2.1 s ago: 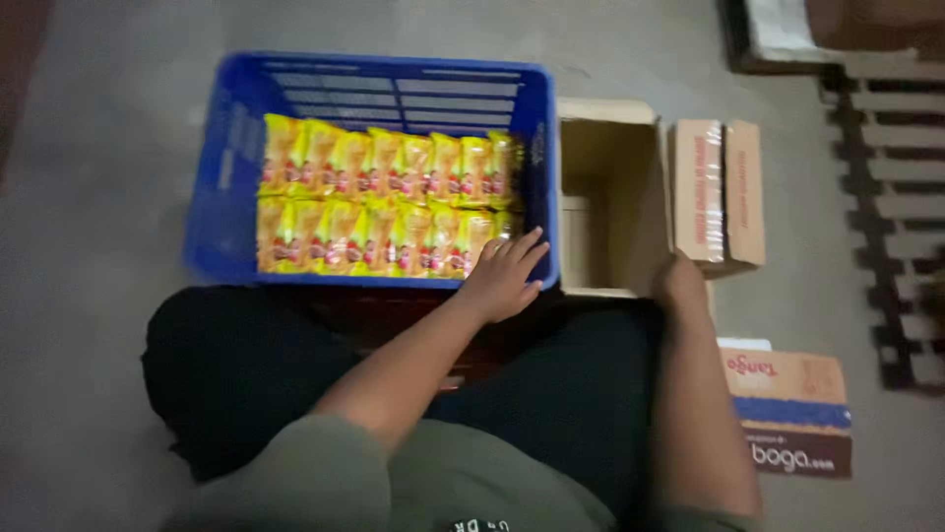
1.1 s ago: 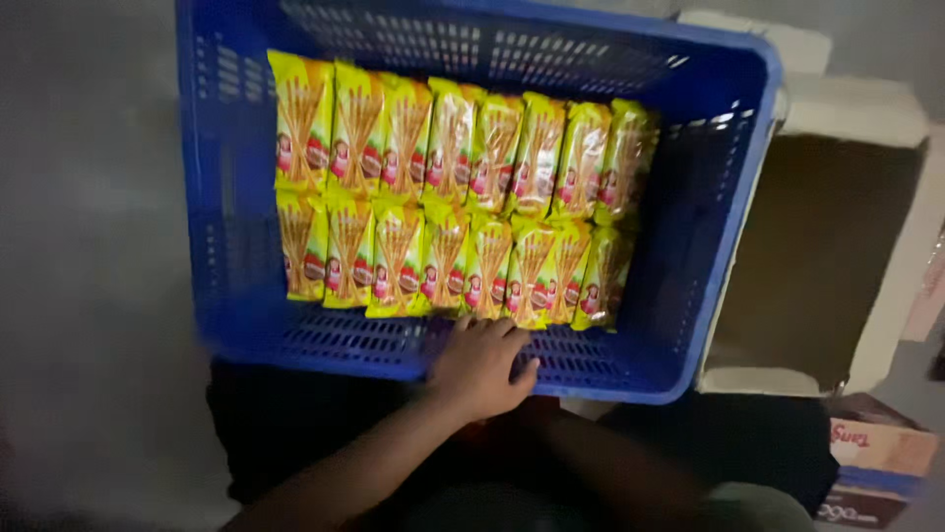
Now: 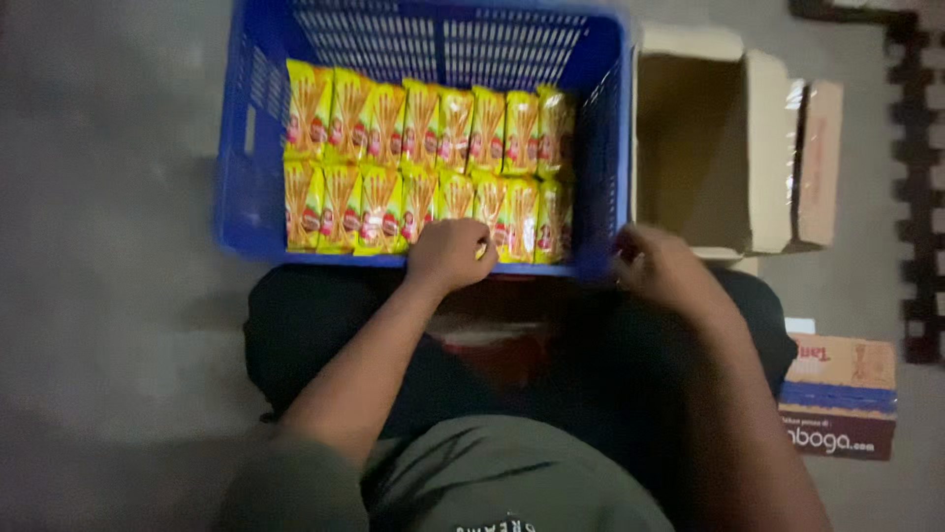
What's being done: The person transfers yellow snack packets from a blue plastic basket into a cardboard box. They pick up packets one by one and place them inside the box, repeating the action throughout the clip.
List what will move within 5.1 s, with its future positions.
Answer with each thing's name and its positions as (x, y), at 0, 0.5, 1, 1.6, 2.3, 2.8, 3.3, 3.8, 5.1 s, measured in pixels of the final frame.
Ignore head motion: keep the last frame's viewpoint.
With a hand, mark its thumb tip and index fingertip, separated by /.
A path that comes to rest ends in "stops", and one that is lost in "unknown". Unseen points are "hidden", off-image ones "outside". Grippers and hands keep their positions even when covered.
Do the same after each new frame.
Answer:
yellow snack packet: (456, 201) (456, 201) (456, 201) (456, 201) (454, 206) (597, 235) (706, 175) (626, 157) (641, 150)
left hand: (493, 250)/(481, 260) (495, 250)/(482, 262) (493, 247)/(482, 254) (481, 252)/(476, 254) (470, 252)/(466, 254) (562, 257)/(558, 255) (561, 263)/(544, 265) (531, 255)/(516, 261) (531, 252)/(514, 262)
right hand: (617, 268)/(618, 256) (638, 291)/(632, 291) (636, 300)/(630, 285) (643, 280)/(626, 248) (653, 244)/(642, 243) (596, 252)/(604, 224) (704, 176)/(706, 185) (618, 166)/(616, 157) (617, 213)/(607, 227)

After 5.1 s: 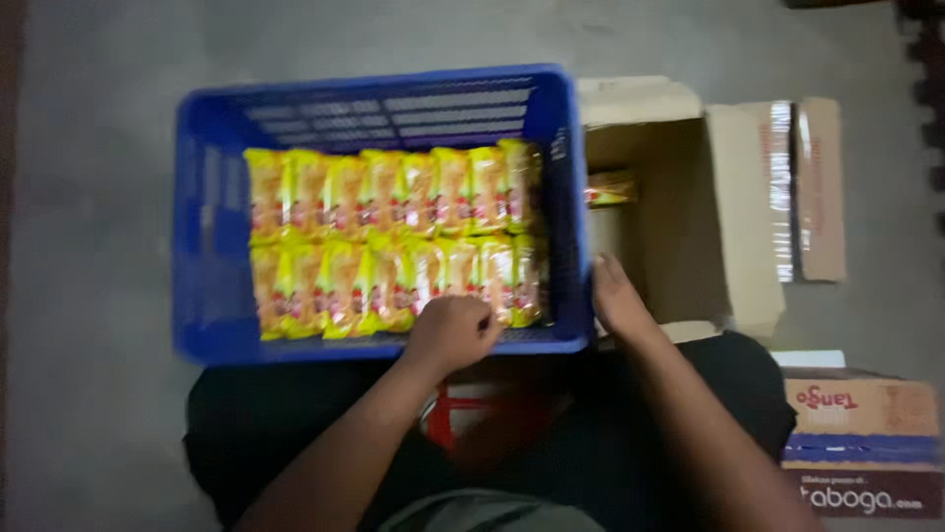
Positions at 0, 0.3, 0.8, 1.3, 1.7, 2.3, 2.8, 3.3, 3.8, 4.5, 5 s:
yellow snack packet: (388, 284) (388, 284) (382, 274) (392, 266) (427, 276) (525, 329) (700, 300) (643, 201) (611, 208) (605, 203) (606, 201)
left hand: (494, 327)/(478, 338) (491, 327)/(478, 336) (416, 314)/(402, 322) (415, 308)/(419, 313) (420, 291)/(412, 299) (493, 344)/(485, 330) (512, 368)/(510, 346) (504, 360)/(486, 349) (496, 361)/(476, 350) stops
right hand: (591, 263)/(586, 274) (605, 270)/(600, 284) (613, 272)/(604, 292) (617, 271)/(613, 291) (612, 276)/(605, 296) (566, 340)/(540, 338) (682, 313)/(683, 306) (619, 217)/(651, 217) (589, 224)/(600, 214) (579, 228)/(627, 225) (563, 225)/(630, 217)

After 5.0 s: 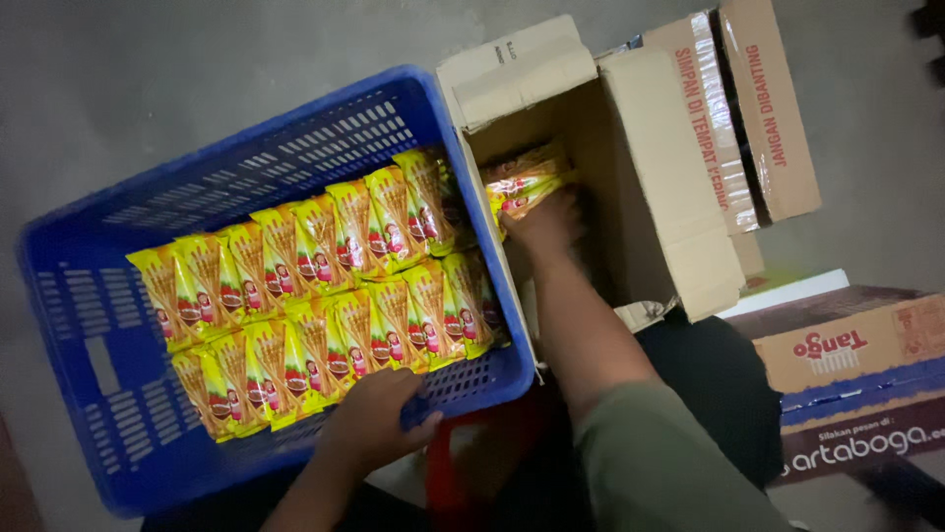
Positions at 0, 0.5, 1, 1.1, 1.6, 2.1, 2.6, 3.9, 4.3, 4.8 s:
yellow snack packet: (309, 355) (309, 355) (309, 355) (309, 355) (309, 355) (316, 343) (313, 346) (540, 368) (602, 247) (551, 219)
left hand: (440, 424)/(418, 410) (439, 416)/(417, 412) (431, 418)/(417, 411) (428, 418)/(417, 417) (282, 397)/(300, 390) (338, 368)/(328, 378) (313, 388)/(324, 385) (428, 458)/(430, 432) (425, 427)/(418, 416) (420, 413)/(414, 407)
right hand: (497, 225)/(568, 193) (544, 210)/(545, 216) (524, 353)/(537, 320) (538, 339)/(550, 311) (555, 303)/(577, 311) (543, 313)/(571, 306) (557, 307)/(579, 310) (547, 367)/(547, 361) (610, 244)/(614, 244) (544, 217)/(552, 225)

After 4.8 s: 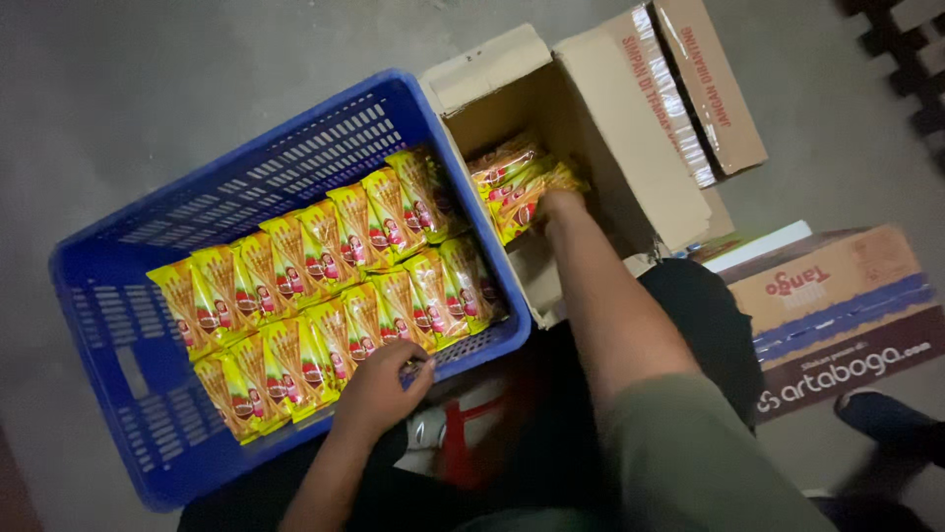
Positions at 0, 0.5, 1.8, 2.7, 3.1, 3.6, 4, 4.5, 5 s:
yellow snack packet: (294, 365) (294, 365) (294, 365) (294, 365) (294, 365) (294, 365) (294, 365) (297, 349) (306, 343)
left hand: (433, 372)/(427, 370) (429, 371)/(424, 374) (429, 370)/(423, 373) (429, 370)/(422, 375) (428, 368)/(421, 373) (432, 370)/(424, 368) (391, 359)/(399, 348) (301, 382)/(305, 376) (315, 364)/(315, 362)
right hand: (527, 199)/(536, 207) (528, 218)/(523, 207) (527, 253)/(543, 239) (525, 222)/(539, 230) (520, 210)/(534, 206) (514, 283)/(528, 253) (524, 274)/(535, 246) (547, 260)/(562, 245) (545, 257)/(559, 241)

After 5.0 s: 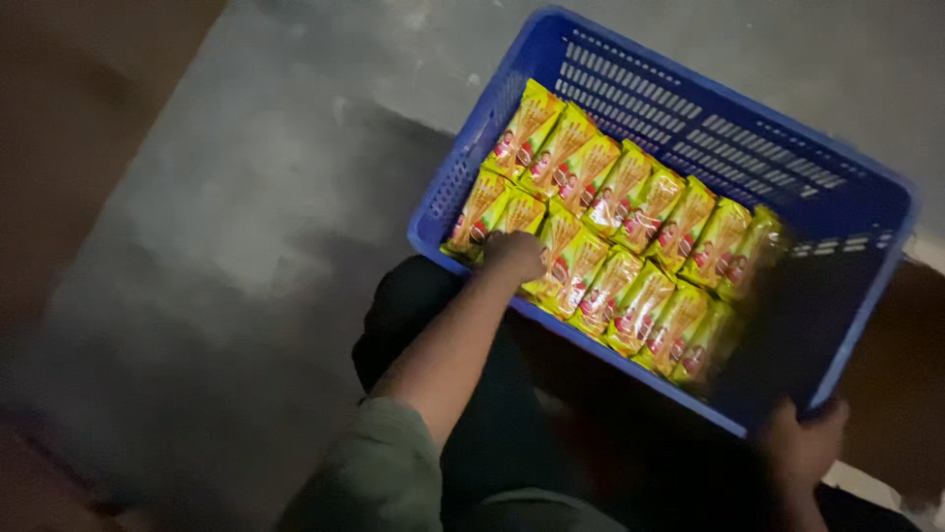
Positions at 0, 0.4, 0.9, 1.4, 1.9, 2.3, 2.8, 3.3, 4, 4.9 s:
yellow snack packet: (551, 248) (623, 270) (707, 407) (847, 445) (804, 388) (764, 377) (759, 374) (795, 390) (767, 381) (838, 423)
left hand: (544, 269)/(533, 264) (593, 283)/(586, 280) (688, 417)/(673, 386) (723, 396)/(716, 389) (711, 392)/(692, 382) (698, 385)/(682, 383) (701, 387)/(688, 384) (704, 383)/(688, 383) (703, 383)/(686, 382) (696, 391)/(684, 389)
right hand: (788, 410)/(806, 412) (785, 406)/(800, 405) (772, 427)/(770, 400) (913, 502)/(913, 497) (826, 412)/(841, 413) (780, 392)/(778, 395) (787, 399)/(796, 401) (798, 429)/(781, 424) (752, 433)/(724, 389) (742, 422)/(812, 396)

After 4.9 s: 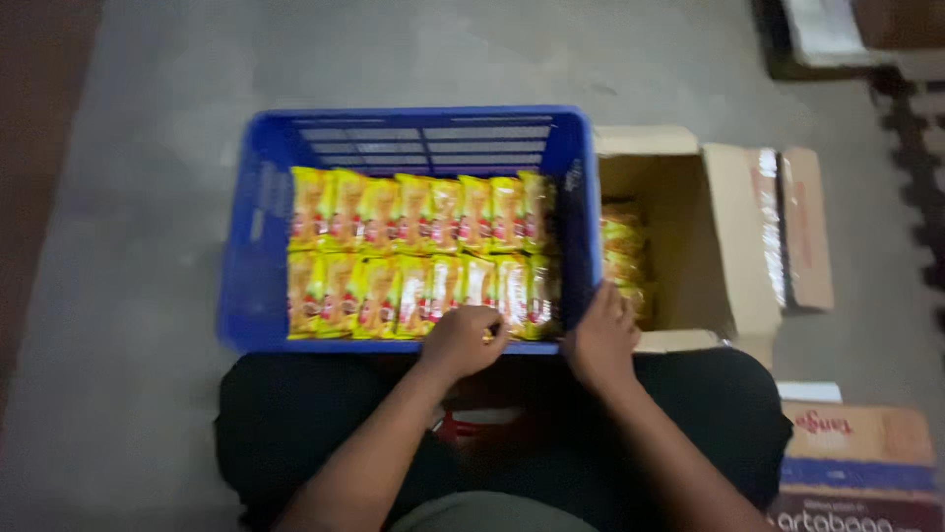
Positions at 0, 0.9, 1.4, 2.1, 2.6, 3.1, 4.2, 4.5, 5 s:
yellow snack packet: (341, 296) (349, 281) (373, 270) (355, 254) (355, 255) (412, 270) (438, 280) (496, 314) (680, 278)
left hand: (505, 336)/(499, 340) (355, 295)/(339, 296) (337, 261)/(344, 267) (356, 279)/(351, 273) (355, 263)/(361, 266) (409, 277)/(415, 281) (410, 293)/(412, 282) (474, 322)/(477, 307) (518, 323)/(513, 322)
right hand: (577, 339)/(609, 290) (577, 336)/(567, 308) unknown

